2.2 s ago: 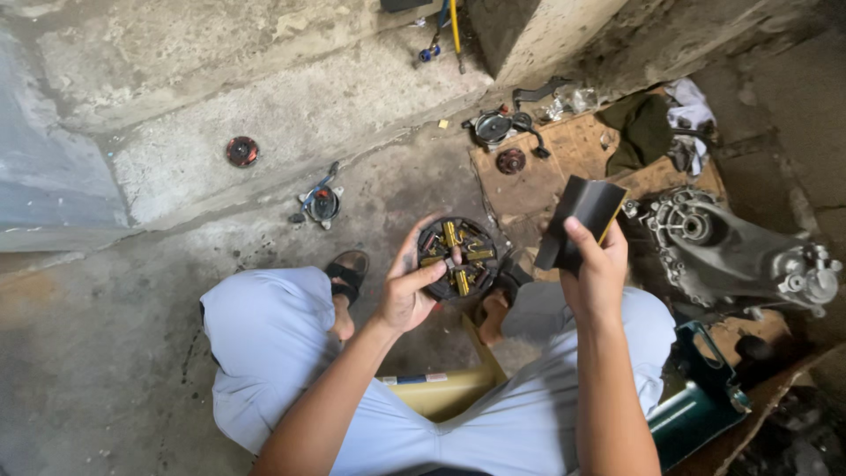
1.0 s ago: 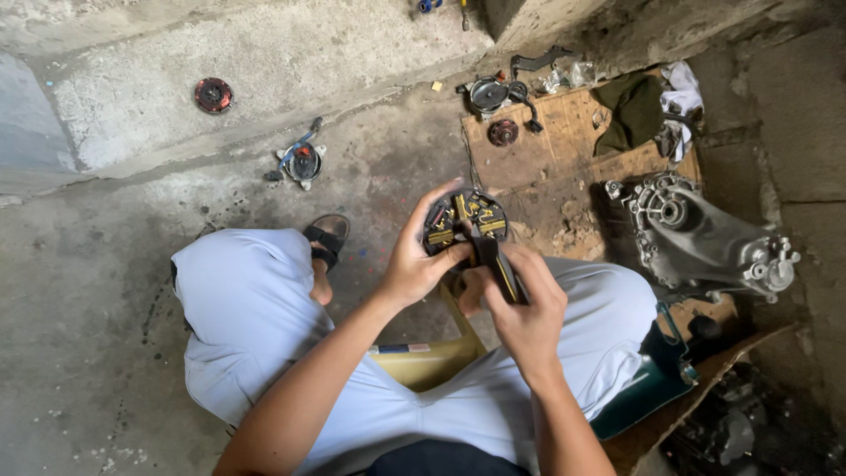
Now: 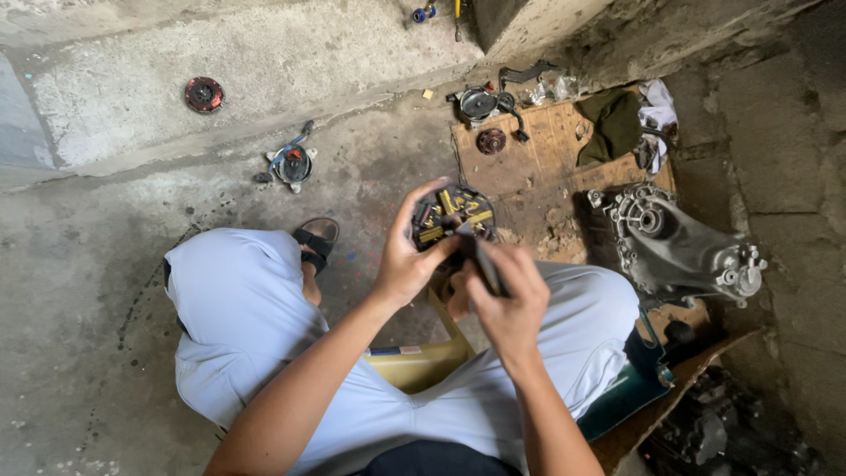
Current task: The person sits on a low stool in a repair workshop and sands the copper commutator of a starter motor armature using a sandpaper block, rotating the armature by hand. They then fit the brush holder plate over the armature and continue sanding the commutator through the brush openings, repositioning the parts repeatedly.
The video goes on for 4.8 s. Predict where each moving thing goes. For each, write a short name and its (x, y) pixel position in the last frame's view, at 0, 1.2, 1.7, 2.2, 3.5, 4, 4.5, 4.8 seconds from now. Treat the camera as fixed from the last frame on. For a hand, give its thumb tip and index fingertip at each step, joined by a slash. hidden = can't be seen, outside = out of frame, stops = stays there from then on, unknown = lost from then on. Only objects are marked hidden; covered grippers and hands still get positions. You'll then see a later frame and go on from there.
dark folded sandpaper with yellow edge: (481, 262) (477, 257) (470, 257) (472, 255) (525, 239) (481, 265) (484, 236) (476, 235)
left hand: (463, 240)/(444, 185) (461, 239)/(442, 185) (458, 236)/(436, 184) (456, 238)/(436, 186) (454, 246)/(439, 189) (457, 240)/(434, 191) (457, 224)/(431, 178) (452, 221)/(428, 177)
right hand: (475, 272)/(485, 242) (475, 265)/(485, 238) (468, 261)/(478, 235) (468, 260)/(477, 235) (513, 250)/(513, 225) (471, 271)/(480, 241) (469, 238)/(473, 223) (463, 239)/(467, 229)

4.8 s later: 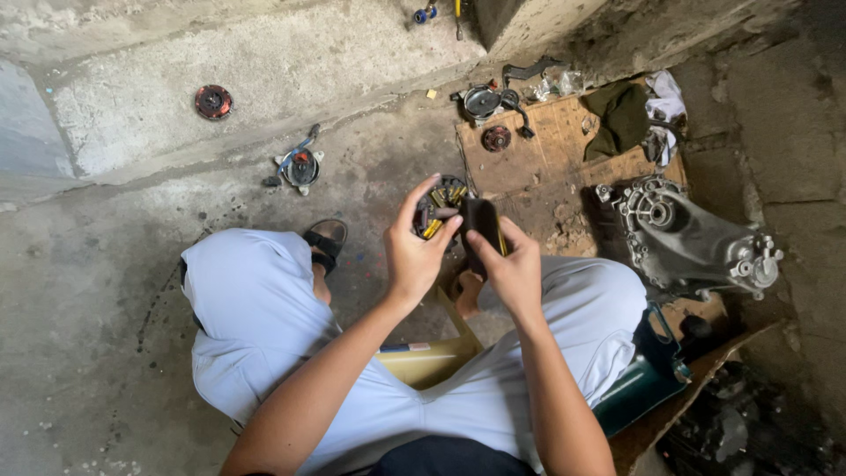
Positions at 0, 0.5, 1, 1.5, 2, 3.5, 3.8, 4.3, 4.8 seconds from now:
dark folded sandpaper with yellow edge: (482, 231) (467, 236) (463, 240) (472, 236) (474, 238) (468, 235) (476, 226) stops
right hand: (470, 236)/(474, 226) (475, 258)/(472, 214) (466, 250)/(467, 214) (464, 248)/(465, 215) (471, 252)/(470, 216) (463, 241)/(469, 219) (468, 235)/(473, 220) (469, 235)/(473, 222) (468, 242)/(470, 221)

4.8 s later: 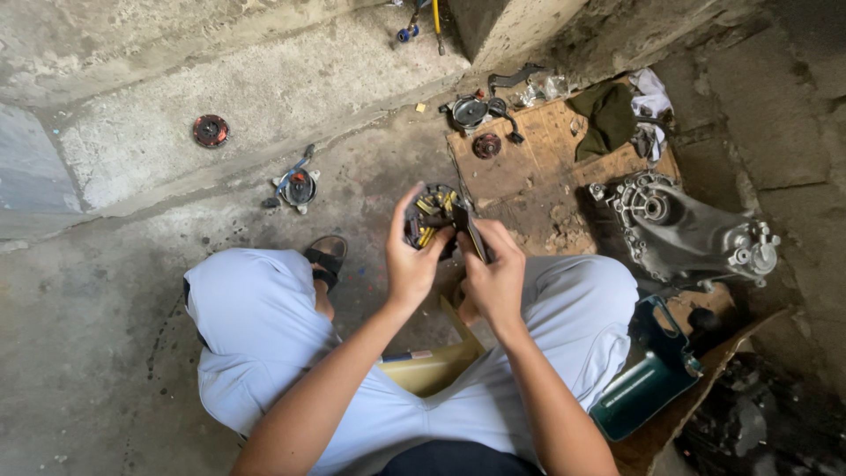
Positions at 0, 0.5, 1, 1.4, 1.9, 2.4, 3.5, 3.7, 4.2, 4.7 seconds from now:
dark folded sandpaper with yellow edge: (469, 233) (482, 244) (488, 248) (488, 249) (472, 245) (464, 241) (490, 221) (488, 218) (480, 231) (486, 231)
left hand: (445, 225)/(416, 184) (441, 218)/(409, 178) (453, 228)/(426, 184) (449, 227)/(426, 183) (454, 227)/(423, 189) (450, 223)/(420, 187) (460, 231)/(448, 195) (461, 234)/(446, 193) (454, 230)/(433, 189) (453, 231)/(440, 192)
right hand: (464, 248)/(465, 227) (474, 251)/(473, 242) (482, 249)/(482, 238) (479, 251)/(481, 236) (469, 251)/(472, 227) (464, 245)/(469, 222) (473, 231)/(480, 223) (474, 230)/(481, 222) (477, 239)/(488, 225) (480, 235)/(490, 221)

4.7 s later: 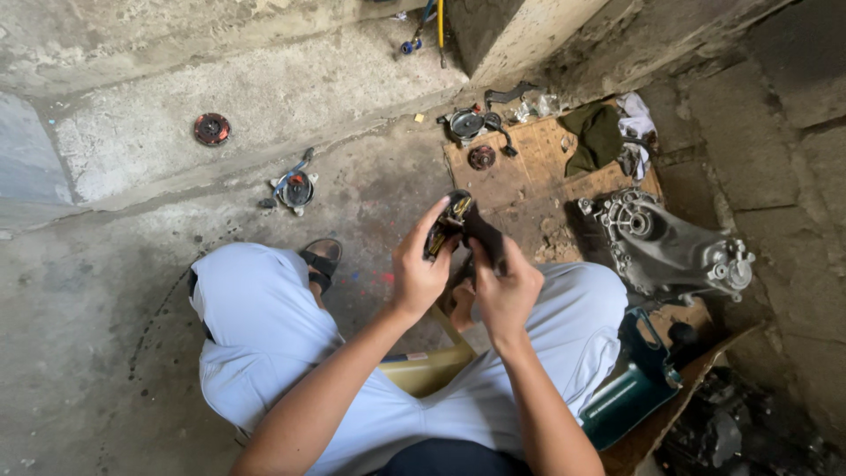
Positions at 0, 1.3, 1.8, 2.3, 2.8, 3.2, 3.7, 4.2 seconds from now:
round brush holder plate with armature: (449, 223) (448, 224) (446, 225) (444, 226) (449, 227) (448, 228) (445, 226) (461, 244)
dark folded sandpaper with yellow edge: (484, 237) (481, 233) (486, 230) (486, 230) (491, 238) (492, 237) (486, 240) (542, 253)
left hand: (451, 236)/(441, 197) (455, 235)/(441, 197) (453, 236)/(436, 199) (455, 237)/(439, 199) (461, 239)/(446, 202) (460, 237)/(444, 200) (458, 237)/(441, 198) (463, 255)/(452, 207)
right hand: (478, 241)/(488, 228) (476, 239)/(483, 223) (477, 240)/(486, 226) (481, 240)/(491, 226) (484, 244)/(492, 234) (485, 244)/(493, 239) (485, 250)/(495, 238) (540, 249)/(544, 236)

